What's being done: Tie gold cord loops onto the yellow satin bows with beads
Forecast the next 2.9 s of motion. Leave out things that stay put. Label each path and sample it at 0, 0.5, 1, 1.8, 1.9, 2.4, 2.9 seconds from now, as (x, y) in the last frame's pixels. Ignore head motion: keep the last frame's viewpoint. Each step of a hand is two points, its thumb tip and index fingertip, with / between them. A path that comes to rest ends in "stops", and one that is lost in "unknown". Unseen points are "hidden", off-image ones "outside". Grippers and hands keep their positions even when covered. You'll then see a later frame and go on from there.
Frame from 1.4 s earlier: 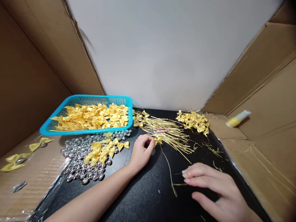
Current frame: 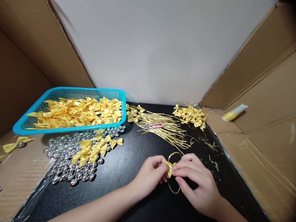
yellow satin bow: (170, 168) (172, 165) (169, 161) (163, 153) stops
long gold cord: (173, 191) (173, 187) (173, 185) (174, 183) (174, 183) (174, 177) (175, 184)
left hand: (169, 167)/(169, 173) (170, 165)/(167, 172) (168, 161)/(165, 169) (161, 152)/(158, 159) (160, 150)/(155, 158) (179, 165)/(180, 175) (177, 165)/(176, 175)
right hand: (178, 175)/(171, 176) (179, 177)/(174, 177) (180, 182)/(180, 189) (192, 173)/(190, 175) (194, 173)/(191, 175) (179, 199)/(171, 197) (182, 173)/(179, 170)

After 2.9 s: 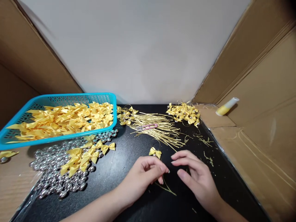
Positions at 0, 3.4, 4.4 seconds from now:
yellow satin bow: (155, 153) (151, 148) (159, 151)
long gold cord: (166, 186) (165, 208) (171, 191)
left hand: (169, 167)/(168, 177) (152, 142)/(151, 146) (153, 143)/(154, 146)
right hand: (175, 173)/(171, 171) (213, 186)/(211, 193) (162, 149)/(162, 152)

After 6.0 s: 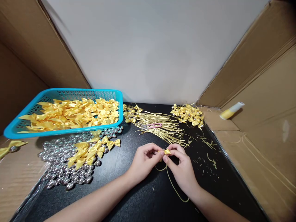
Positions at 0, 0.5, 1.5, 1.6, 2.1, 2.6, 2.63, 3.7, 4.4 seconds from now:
yellow satin bow: (167, 152) (167, 153) (168, 156) (168, 156) (167, 156) (165, 151) (165, 149) (167, 114) (166, 120)
long gold cord: (175, 188) (177, 189) (178, 190) (178, 190) (178, 190) (179, 195) (178, 194) (166, 139) (168, 138)
left hand: (165, 152)/(165, 155) (166, 156)/(166, 159) (169, 156)/(169, 158) (169, 158)/(170, 159) (168, 158)/(170, 158) (165, 151)/(165, 154) (164, 150)/(164, 153) (166, 114)/(165, 120) (163, 120)/(164, 125)
right hand: (164, 155)/(164, 158) (165, 153)/(164, 155) (168, 147)/(168, 152) (168, 146)/(168, 152) (168, 146)/(168, 152) (165, 165)/(166, 165) (166, 164)/(166, 164) (171, 122)/(174, 127) (182, 124)/(182, 127)

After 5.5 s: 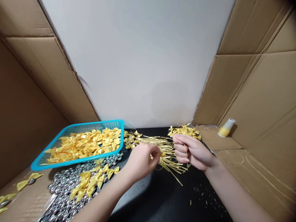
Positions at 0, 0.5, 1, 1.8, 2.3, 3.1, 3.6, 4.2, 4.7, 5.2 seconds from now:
yellow satin bow: (162, 154) (152, 135) (152, 136) (152, 136) (151, 135) (148, 131) (160, 140) (166, 146) (165, 144) (161, 140)
long gold cord: (170, 157) (165, 142) (170, 145) (155, 154) (147, 161) (152, 149) (158, 156) (165, 166) (160, 165) (162, 154)
left hand: (157, 155)/(160, 160) (150, 136)/(150, 140) (156, 148)/(159, 152) (150, 137)/(151, 140) (149, 136)/(150, 140) (146, 133)/(146, 135) (154, 142)/(157, 143) (161, 148)/(164, 149) (159, 145)/(161, 147) (157, 142)/(159, 144)
right hand: (175, 134)/(182, 144) (174, 140)/(185, 149) (181, 133)/(188, 145) (157, 166)/(169, 176) (149, 188)/(153, 194) (160, 221)/outside (162, 145)/(156, 155) (165, 156)/(164, 160) (159, 151)/(157, 156) (168, 141)/(168, 144)

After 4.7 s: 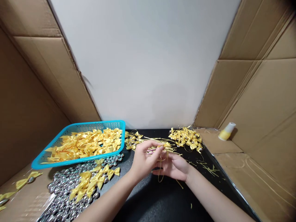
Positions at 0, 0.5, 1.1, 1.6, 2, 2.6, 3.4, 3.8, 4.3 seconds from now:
yellow satin bow: (166, 146) (163, 142) (162, 141) (159, 138) (162, 140) (161, 140) (160, 139) (164, 142) (164, 147)
long gold cord: (162, 166) (163, 155) (161, 155) (154, 166) (154, 163) (156, 165) (158, 158) (164, 155) (165, 167)
left hand: (161, 146)/(163, 149) (159, 144)/(161, 146) (157, 143)/(159, 145) (155, 141)/(158, 142) (157, 142)/(159, 144) (157, 141)/(159, 143) (157, 141)/(158, 142) (162, 143)/(162, 147) (169, 149)/(171, 152)
right hand: (160, 152)/(158, 157) (170, 143)/(169, 146) (166, 145)/(168, 151) (156, 153)/(157, 162) (157, 156)/(164, 152) (161, 154)/(158, 151) (158, 165)/(150, 156) (171, 141)/(167, 140) (167, 144)/(168, 149)

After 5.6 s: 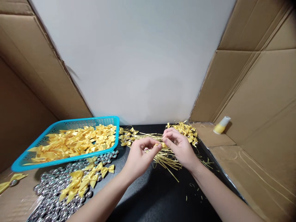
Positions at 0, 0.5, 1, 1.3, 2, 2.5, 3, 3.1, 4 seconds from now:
yellow satin bow: (160, 144) (158, 145) (158, 144) (164, 147) (175, 166) (182, 181) (186, 198) (187, 200) (180, 214)
long gold cord: (156, 160) (156, 162) (156, 165) (158, 162) (175, 151) (181, 162) (186, 172) (186, 173) (185, 177)
left hand: (162, 145)/(161, 148) (164, 146)/(163, 146) (165, 146)/(164, 149) (165, 146)/(163, 150) (175, 163)/(173, 167) (182, 177)/(180, 180) (185, 194)/(186, 196) (186, 197)/(187, 198) (179, 212)/(178, 213)
right hand: (162, 138)/(163, 142) (160, 141)/(161, 145) (160, 145)/(160, 147) (161, 140)/(162, 142) (182, 121)/(183, 123) (190, 119)/(193, 123) (195, 121)/(199, 125) (196, 121)/(199, 125) (206, 123)/(203, 123)

